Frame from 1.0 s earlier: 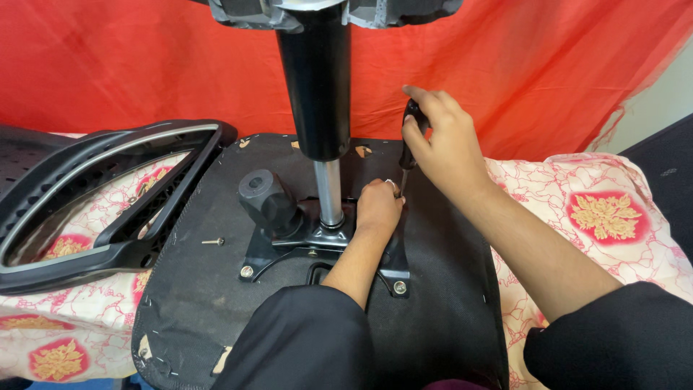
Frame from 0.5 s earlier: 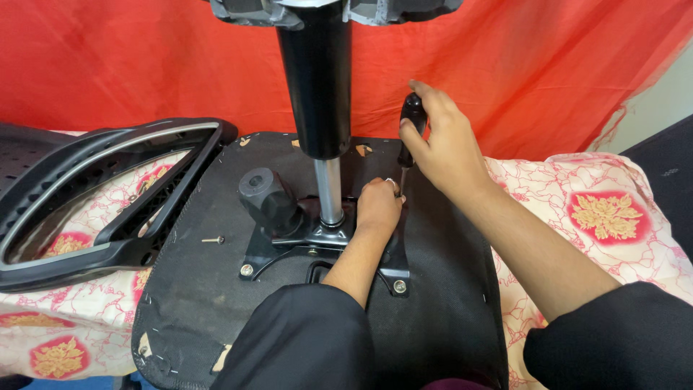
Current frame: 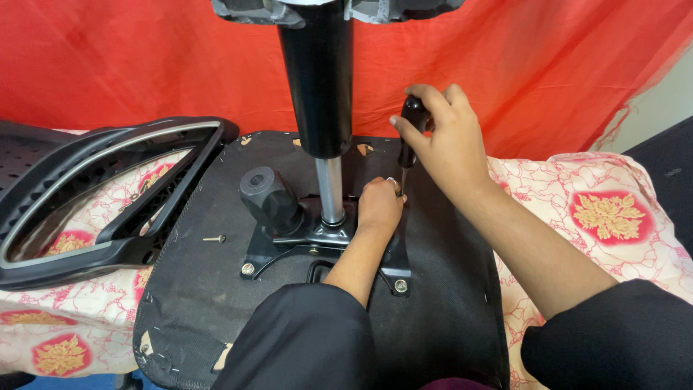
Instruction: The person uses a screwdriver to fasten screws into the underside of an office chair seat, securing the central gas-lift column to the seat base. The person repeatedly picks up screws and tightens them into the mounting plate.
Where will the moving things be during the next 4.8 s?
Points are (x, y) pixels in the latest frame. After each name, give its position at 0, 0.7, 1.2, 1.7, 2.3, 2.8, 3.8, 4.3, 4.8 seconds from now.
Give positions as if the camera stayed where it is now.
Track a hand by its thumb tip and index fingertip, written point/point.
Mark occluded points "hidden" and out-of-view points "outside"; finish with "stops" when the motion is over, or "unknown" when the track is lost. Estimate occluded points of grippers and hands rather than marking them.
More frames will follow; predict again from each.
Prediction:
right hand: (397, 124)/(413, 93) (397, 123)/(403, 91) (398, 124)/(405, 92) (412, 124)/(405, 94) (397, 127)/(410, 96) (390, 131)/(400, 97) (402, 123)/(402, 87) stops

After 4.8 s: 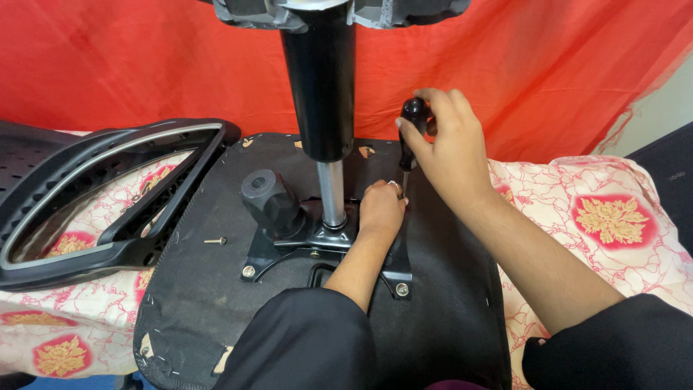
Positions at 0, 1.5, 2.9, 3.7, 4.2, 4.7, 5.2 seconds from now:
right hand: (400, 123)/(418, 96) (396, 130)/(409, 99) (409, 127)/(406, 90) (405, 131)/(405, 96) (398, 127)/(411, 96) (395, 128)/(407, 97) (404, 126)/(399, 93)

